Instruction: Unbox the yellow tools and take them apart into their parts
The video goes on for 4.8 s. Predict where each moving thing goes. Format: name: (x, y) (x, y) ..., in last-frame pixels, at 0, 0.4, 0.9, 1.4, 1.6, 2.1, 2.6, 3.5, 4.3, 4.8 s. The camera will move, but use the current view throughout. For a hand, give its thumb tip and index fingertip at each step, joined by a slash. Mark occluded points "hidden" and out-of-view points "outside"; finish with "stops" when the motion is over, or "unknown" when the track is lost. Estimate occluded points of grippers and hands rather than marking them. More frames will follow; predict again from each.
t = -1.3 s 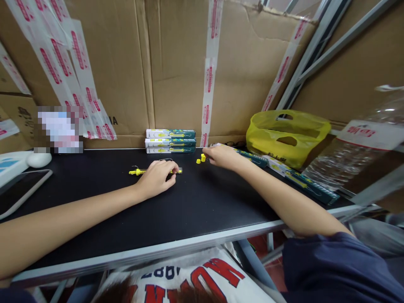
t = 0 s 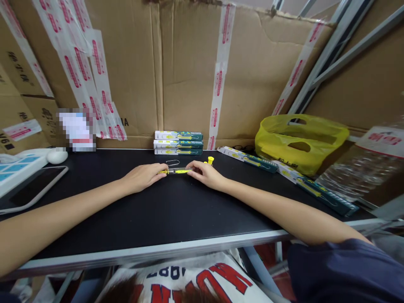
yellow tool rod with metal spring end: (163, 172) (160, 173) (157, 171) (161, 179) (159, 179) (161, 172) stops
clear plastic tube: (178, 171) (179, 171) (186, 158) (206, 166) (200, 167) (185, 152) (186, 156) (183, 157) stops
flat yellow tool tip: (182, 172) (182, 172) (183, 161) (184, 184) (184, 185) (179, 179) (171, 179) (171, 179) (172, 170) (175, 172)
right hand: (188, 173)/(186, 170) (188, 175)/(187, 171) (200, 152)/(203, 152) (209, 141)/(206, 143) (204, 148)/(205, 144) (190, 166)/(189, 164) (194, 162)/(193, 158) (171, 166)/(174, 174) (172, 172)/(177, 175) (172, 174)/(172, 174)

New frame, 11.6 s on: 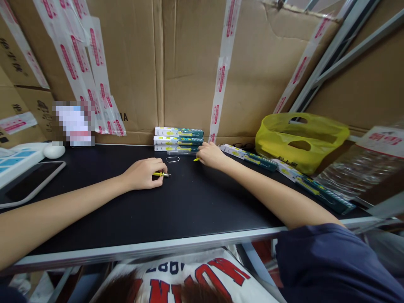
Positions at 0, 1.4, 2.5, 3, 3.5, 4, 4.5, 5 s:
yellow tool rod with metal spring end: (157, 174) (171, 169) (165, 166) (165, 164) (168, 170) (169, 173) (170, 171) (173, 169)
metal wire hook: hidden hidden (173, 167) (170, 167) (172, 166) (170, 177) (172, 177) (175, 174)
left hand: (161, 178)/(165, 175) (163, 174)/(171, 174) (165, 169)/(170, 164) (164, 166)/(167, 163) (171, 183)/(165, 172) (171, 183)/(167, 176) (175, 184)/(167, 173) (176, 180)/(170, 173)
right hand: (199, 158)/(200, 159) (180, 164)/(182, 164) (175, 171)/(174, 168) (172, 177)/(175, 178) (171, 182)/(171, 179) (173, 167)/(177, 175) (172, 164)/(178, 171) (174, 162)/(179, 172)

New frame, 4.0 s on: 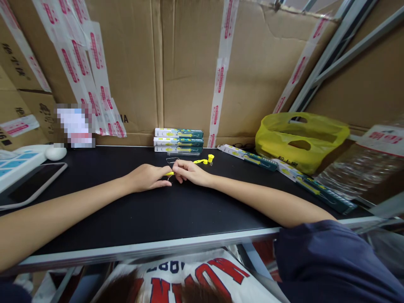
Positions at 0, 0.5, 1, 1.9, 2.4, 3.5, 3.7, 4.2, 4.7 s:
metal wire hook: (170, 178) (172, 177) (175, 174) (175, 178) (174, 177) (177, 171) (184, 171) (190, 165) (171, 157)
left hand: (171, 184)/(166, 177) (175, 185)/(167, 174) (176, 181)/(170, 174) (178, 184)/(165, 180) (179, 184)/(163, 180) (177, 180)/(165, 179) (176, 179)/(167, 179) (169, 176)/(166, 177) (174, 177)/(175, 176)
right hand: (173, 168)/(177, 175) (172, 165)/(178, 172) (174, 163)/(179, 173) (173, 168)/(180, 175) (173, 166)/(179, 175) (177, 159)/(184, 165) (177, 163)/(186, 165) (186, 157)/(193, 161) (173, 154)/(175, 154)

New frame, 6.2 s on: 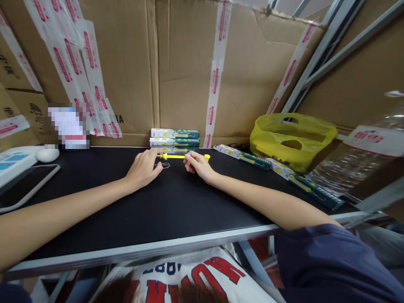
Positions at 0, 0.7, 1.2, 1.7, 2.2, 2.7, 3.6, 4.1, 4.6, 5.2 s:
yellow tool rod with metal spring end: (172, 157) (172, 169) (174, 172) (168, 169) (173, 174) (173, 176) (175, 168) (167, 154) (172, 140) (177, 157)
yellow ring cap: (165, 157) (174, 169) (175, 173) (187, 160) (205, 171) (208, 171) (211, 165) hidden hidden hidden
left hand: (161, 163)/(163, 156) (170, 170)/(169, 169) (171, 174)/(170, 174) (170, 171)/(169, 171) (170, 175)/(174, 173) (169, 177)/(175, 176) (169, 173)/(174, 171) (162, 157)/(165, 152) (170, 170)/(175, 160) (165, 167)/(164, 168)
right hand: (185, 154)/(186, 163) (175, 172)/(179, 173) (176, 179)/(177, 173) (187, 164)/(187, 159) (206, 149)/(210, 149) (210, 175)/(207, 172) (211, 168)/(216, 160) (184, 159)/(184, 166) (169, 145)/(175, 148) (179, 159)/(180, 155)

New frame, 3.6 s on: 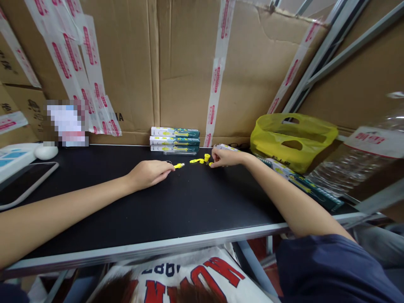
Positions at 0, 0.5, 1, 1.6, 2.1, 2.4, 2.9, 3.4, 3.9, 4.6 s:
yellow tool rod with metal spring end: (175, 167) (167, 153) (173, 139) (177, 156) (182, 157) (182, 157) (182, 157) (182, 157) (182, 157) hidden
long white and green tool box: (175, 131) (175, 131) (175, 131) (175, 131) (175, 131) (175, 131) (175, 131) (175, 132) (175, 132) (180, 155)
left hand: (169, 172)/(174, 170) (161, 156)/(165, 151) (170, 169)/(175, 159) (165, 166)/(164, 167) (165, 167)/(166, 168) (166, 168)/(167, 168) (166, 168)/(168, 168) (168, 169)/(171, 169) (168, 169)/(171, 169) (157, 155)/(161, 152)
right hand: (211, 167)/(216, 160) (184, 158)/(184, 165) (169, 144)/(175, 147) (178, 158)/(180, 154) (190, 153)/(190, 152) (186, 145)/(184, 138) (186, 137)/(186, 131) (185, 136)/(184, 130) (186, 136)/(183, 129) (201, 158)/(198, 150)

